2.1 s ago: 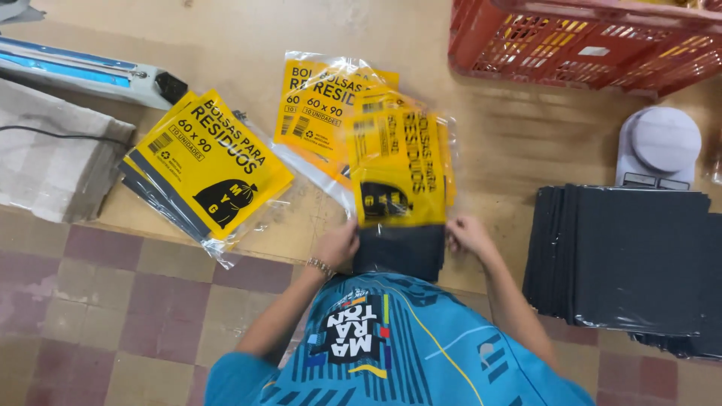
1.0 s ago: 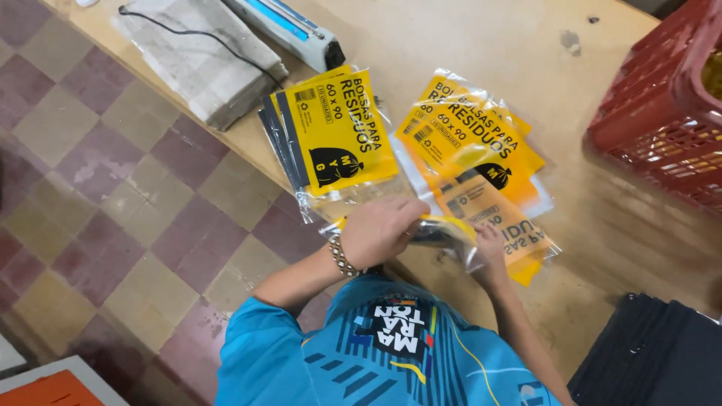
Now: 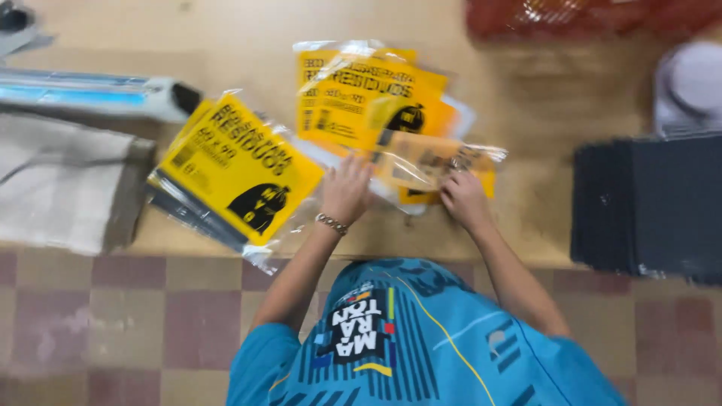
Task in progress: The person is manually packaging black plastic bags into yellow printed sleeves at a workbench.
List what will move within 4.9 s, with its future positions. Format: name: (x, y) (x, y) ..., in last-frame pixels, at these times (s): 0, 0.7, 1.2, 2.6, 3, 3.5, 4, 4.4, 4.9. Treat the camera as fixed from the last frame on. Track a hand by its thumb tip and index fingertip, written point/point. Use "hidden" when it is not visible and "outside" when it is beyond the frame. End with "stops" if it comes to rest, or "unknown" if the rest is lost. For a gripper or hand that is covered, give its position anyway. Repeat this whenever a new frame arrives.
yellow printed sleeve: (438, 167) (436, 178) (441, 171) hidden hidden (338, 154) (414, 125) (409, 115) (412, 113)
folded bundle of black bags: (660, 203) (660, 203) (702, 194) (348, 192) (356, 202) (442, 199) (536, 196) (516, 198) (516, 204)
yellow printed sleeve: (378, 107) (421, 104) (395, 93) stops
left hand: (369, 196)/(369, 168) (365, 87)/(355, 89) (423, 194)/(429, 170) unknown
right hand: (439, 191)/(441, 186) (623, 224)/(654, 210) (650, 219)/(649, 207) (358, 233)/(362, 233) (359, 209)/(352, 189) (449, 191)/(460, 180) (562, 206)/(559, 197) (545, 209)/(546, 207) (547, 213)/(549, 212)

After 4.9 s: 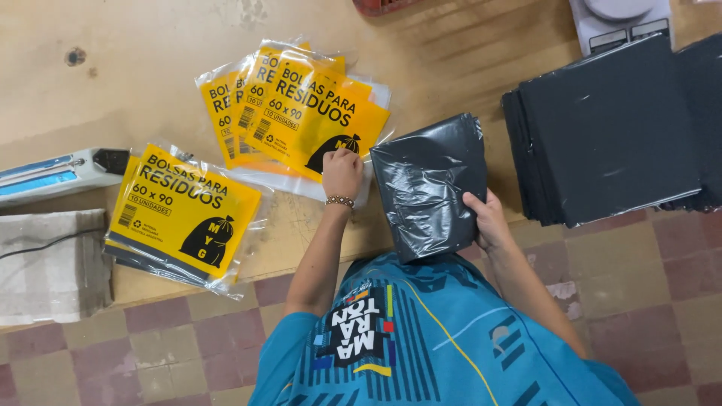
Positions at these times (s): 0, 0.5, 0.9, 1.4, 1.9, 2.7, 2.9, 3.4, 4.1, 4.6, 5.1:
yellow printed sleeve: (318, 122) (332, 108) (329, 112) (369, 122) (367, 122) (322, 205) (306, 236) (75, 239) (128, 215) stops
folded bundle of black bags: (431, 188) (382, 201) (372, 196) (373, 196) (372, 195) (315, 217) hidden hidden hidden hidden hidden
yellow printed sleeve: (288, 96) (288, 96) (288, 96) (288, 96) (288, 96) (288, 96) (288, 96) (288, 96) (288, 96) (297, 114) (292, 112)
folded bundle of black bags: (609, 130) (609, 130) (609, 130) (609, 130) (609, 130) (609, 130) (609, 130) (609, 130) (609, 130) (548, 146) (420, 199)
left hand: (357, 160)/(358, 162) (364, 158)/(360, 150) (327, 190)/(311, 176) (327, 222)/(317, 218) (318, 182)/(308, 181) (321, 261)/(301, 249) (293, 258)/(275, 241) (69, 292)/(79, 282) (312, 199)/(304, 183) (355, 171)/(342, 156) (350, 161)/(341, 156)
right hand: (460, 191)/(465, 189) (396, 196)/(396, 187) (397, 133)/(404, 132) (427, 185)/(431, 190) (423, 175)/(424, 179) (387, 204)/(393, 213) (335, 258)/(328, 268) (312, 242)/(309, 242) (552, 159)/(564, 145) (490, 178)/(489, 181) (443, 188)/(455, 155)

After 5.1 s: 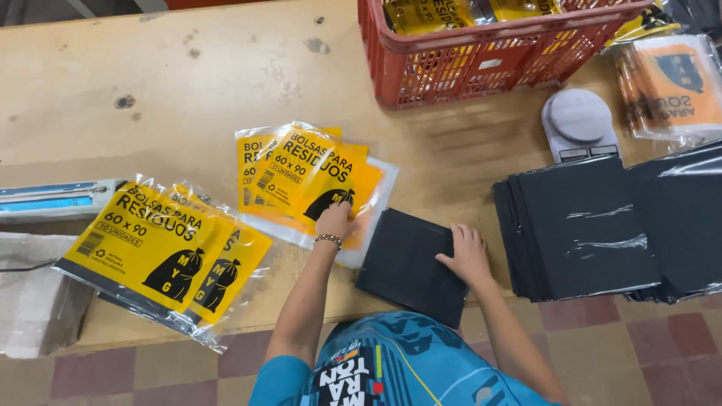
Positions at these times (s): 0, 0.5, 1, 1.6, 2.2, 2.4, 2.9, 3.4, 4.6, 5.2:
yellow printed sleeve: (310, 175) (313, 174) (317, 179) (328, 177) (322, 176) (321, 175) (348, 194) (370, 228) (150, 249) (157, 251)
folded bundle of black bags: (415, 266) (415, 266) (431, 237) (376, 255) (371, 249) (369, 248) (374, 251) (372, 254) hidden hidden
yellow printed sleeve: hidden hidden hidden (253, 155) (253, 155) (253, 155) (253, 155) (253, 155) (253, 155) (310, 174)
left hand: (356, 223)/(349, 217) (350, 208)/(350, 216) (364, 214)/(359, 217) (354, 208)/(355, 207) (325, 242)/(310, 221) (325, 246)/(302, 230) (326, 267)/(320, 254) (364, 282)/(347, 257) (258, 254)/(230, 244) (363, 211)/(352, 200)
right hand: (438, 257)/(450, 228) (438, 259)/(443, 246) (459, 235)/(460, 221) (392, 253)/(387, 236) (389, 188)/(391, 188) (385, 190)/(385, 194) (407, 229)/(412, 234) (423, 253)/(421, 265) (546, 233)/(543, 219) (528, 240)/(538, 224)

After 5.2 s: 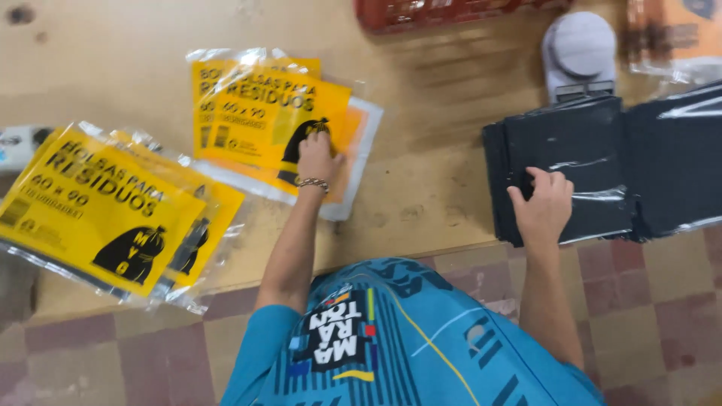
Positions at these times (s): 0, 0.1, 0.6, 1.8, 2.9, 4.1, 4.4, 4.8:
yellow printed sleeve: (280, 124) (288, 125) (292, 127) (317, 128) (332, 129) (372, 176) (368, 174) (360, 176)
folded bundle of black bags: (566, 171) (570, 169) (456, 190) (430, 193) (369, 206) hidden hidden hidden
left hand: (342, 156)/(329, 144) (340, 156)/(326, 147) (333, 153)/(326, 150) (358, 170)/(355, 170) (318, 210)/(315, 207) (222, 205)/(219, 199) (59, 186)/(16, 177) (67, 203)/(20, 187)
right hand: (518, 187)/(531, 171) (523, 189)/(533, 175) (420, 217)/(415, 207) (459, 197)/(459, 192) (399, 163)/(401, 169) (445, 206)/(443, 210) (441, 206)/(443, 206) (405, 212)/(408, 210)

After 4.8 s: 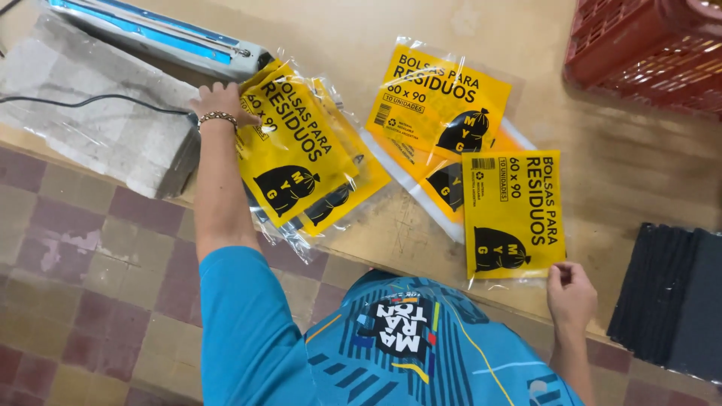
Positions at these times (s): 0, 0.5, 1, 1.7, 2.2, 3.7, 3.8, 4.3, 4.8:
yellow printed sleeve: (288, 147) (293, 144) (442, 191) (540, 274) (520, 218) (536, 250) (529, 242) (495, 234) (494, 236)
yellow printed sleeve: (513, 214) (520, 217) (546, 227) (546, 227) hidden hidden hidden hidden hidden
left hand: (263, 122)/(236, 94) (253, 119)/(254, 106) (395, 176)/(386, 174) (518, 233)/(510, 228) (519, 179)/(516, 154) (465, 224)/(469, 222) (457, 217)/(457, 211) (315, 128)/(285, 111) (283, 131)/(265, 116)
right hand: (553, 270)/(554, 269) (497, 257)/(496, 253) (447, 247)/(459, 216) (630, 308)/(610, 304) (528, 267)/(522, 274) (613, 253)/(590, 247) (603, 250)/(589, 242) (563, 254)/(555, 261) (551, 229)/(566, 227)

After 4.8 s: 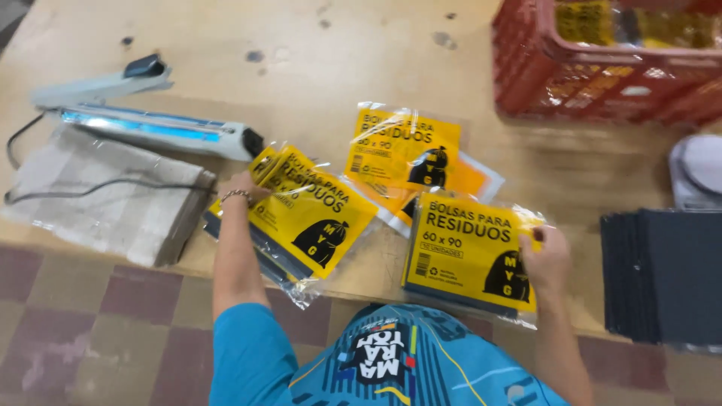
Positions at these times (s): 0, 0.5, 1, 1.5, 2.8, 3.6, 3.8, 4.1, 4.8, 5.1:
bunch of filled yellow packs: (302, 214) (337, 213) (490, 251) (493, 259) (483, 255) (483, 255) (483, 255) hidden hidden hidden
bunch of filled yellow packs: hidden (283, 220) (283, 220) (283, 220) (286, 221) (342, 221) (442, 216) (510, 241) (495, 252) (491, 256)
left hand: (271, 193)/(254, 184) (313, 197)/(303, 191) (435, 232)/(414, 228) (429, 244)/(421, 242) (242, 202)/(239, 192) (310, 228)/(313, 212) (368, 229)/(359, 203) (441, 240)/(416, 227) (447, 247)/(415, 240) (444, 255)/(416, 242)
right hand: (520, 236)/(532, 232) (455, 260)/(455, 245) (542, 257)/(543, 256) (547, 249)/(549, 258) (479, 241)/(484, 233) (421, 273)/(426, 245) (473, 262)/(483, 229) (560, 246)/(557, 255) (503, 256)/(517, 264) (500, 263)/(511, 268)

